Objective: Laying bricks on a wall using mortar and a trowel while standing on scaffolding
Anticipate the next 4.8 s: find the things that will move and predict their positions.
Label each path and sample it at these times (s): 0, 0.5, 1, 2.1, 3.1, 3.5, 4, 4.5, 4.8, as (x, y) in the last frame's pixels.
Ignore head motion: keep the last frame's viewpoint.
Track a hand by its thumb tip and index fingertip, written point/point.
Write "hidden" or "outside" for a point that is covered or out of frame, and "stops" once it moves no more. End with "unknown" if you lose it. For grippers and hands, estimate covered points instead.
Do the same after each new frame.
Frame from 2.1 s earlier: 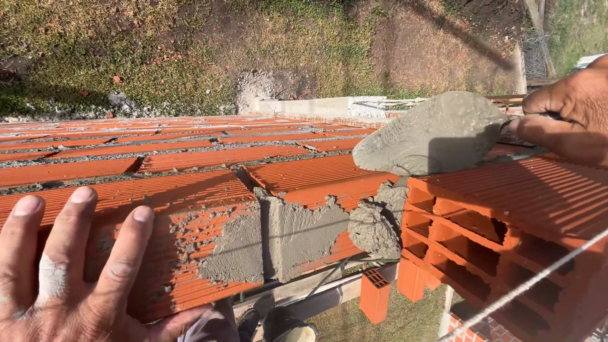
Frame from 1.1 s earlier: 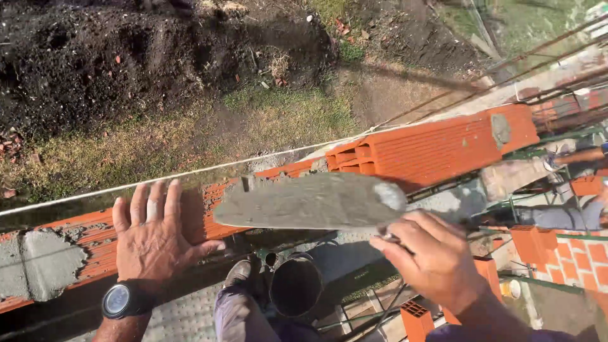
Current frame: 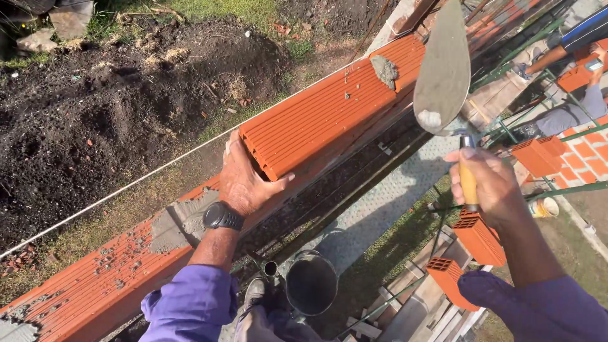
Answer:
steel trowel with wooden handle: (445, 95) (392, 66) (378, 70) (369, 84) (410, 107) (386, 119) (402, 113) (402, 65) (375, 83)
right hand: (467, 153)/(452, 157) (417, 107)/(407, 119) (410, 103)/(403, 116) (406, 120)/(399, 134) (450, 125)/(470, 133) (431, 146)/(438, 143) (437, 142)/(460, 143) (436, 108)/(427, 107) (407, 113)/(404, 122)

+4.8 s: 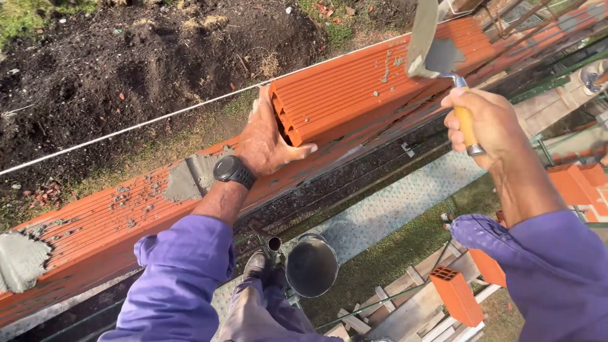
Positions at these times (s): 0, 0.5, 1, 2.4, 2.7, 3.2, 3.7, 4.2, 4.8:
steel trowel with wooden handle: (425, 57) (460, 24) (426, 52) (474, 106) (422, 188) (366, 214) (324, 309) (354, 248) (371, 158)
left hand: (314, 147)/(279, 80) (312, 148)/(277, 82) (313, 149)/(271, 84) (318, 146)/(278, 75) (325, 148)/(280, 76) (318, 160)/(275, 84) (230, 276)/(217, 282) (201, 219)/(172, 165) (206, 221)/(178, 165)
right hand: (454, 95)/(448, 105) (478, 69)/(462, 81) (455, 77)/(449, 96) (468, 144)/(463, 145) (402, 218)/(393, 233) (338, 240)/(333, 250) (318, 332)/outside (332, 272)/(321, 281) (341, 173)/(337, 179)

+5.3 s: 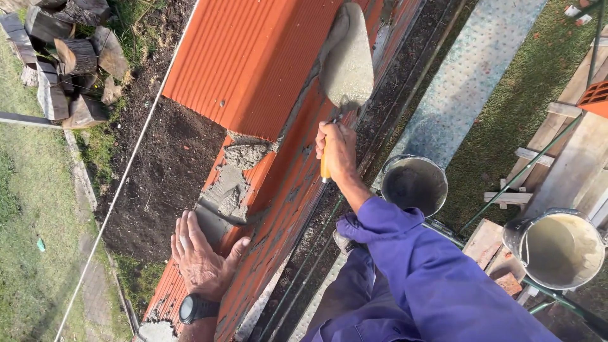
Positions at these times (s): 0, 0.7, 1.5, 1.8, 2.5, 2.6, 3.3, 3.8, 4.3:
steel trowel with wooden handle: (346, 78) (413, 105) (421, 26) (411, 6) outside (386, 11) outside (386, 70) (336, 107)
right hand: (322, 126)/(323, 138) (389, 147)/(385, 163) (390, 70)/(387, 94) (395, 48)/(391, 72) (381, 45)/(383, 72) (398, 64)/(401, 91) (379, 51)/(386, 73) (366, 120)/(370, 134) (322, 158)/(327, 175)

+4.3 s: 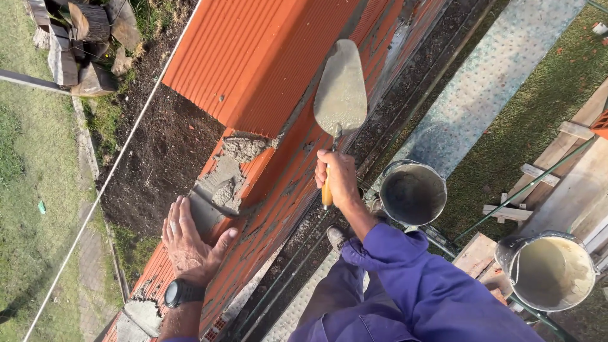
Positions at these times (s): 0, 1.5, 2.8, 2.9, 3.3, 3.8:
steel trowel with wooden handle: (340, 105) (448, 5) outside outside outside outside
right hand: (320, 155)/(323, 173) (378, 60)/(380, 77) (401, 0)/(408, 30) outside/(419, 22) outside (399, 17)/(410, 41)

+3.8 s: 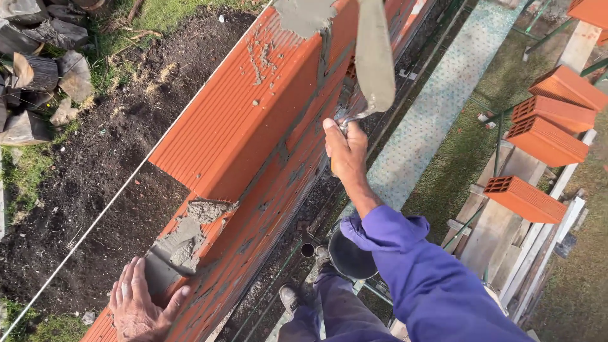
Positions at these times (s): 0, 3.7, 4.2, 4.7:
steel trowel with wooden handle: (374, 71) hidden (272, 34) (236, 96)

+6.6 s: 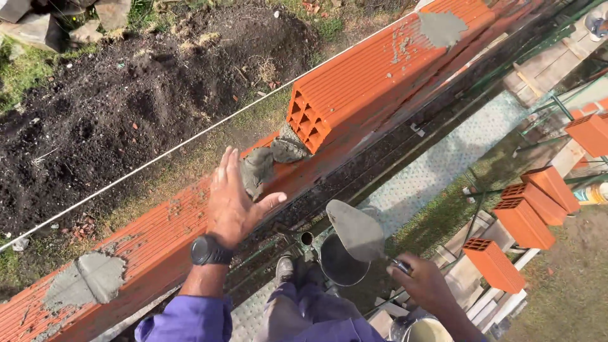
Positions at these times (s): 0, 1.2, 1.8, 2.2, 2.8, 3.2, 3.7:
steel trowel with wooden handle: (361, 237) outside (502, 8) (468, 53) (474, 62) (468, 82) (483, 124)
left hand: (282, 195)/(232, 149) (324, 147)/(290, 102) (326, 147)/(292, 105) (325, 146)/(290, 99) (326, 146)/(288, 98) (326, 146)/(287, 98) (335, 143)/(289, 90)
right hand: (388, 267)/(392, 270) (489, 31)/(468, 56) (493, 32)/(481, 55) (464, 55)/(454, 79) (472, 61)/(466, 85) (463, 83)/(456, 102) (465, 163)/(457, 175)

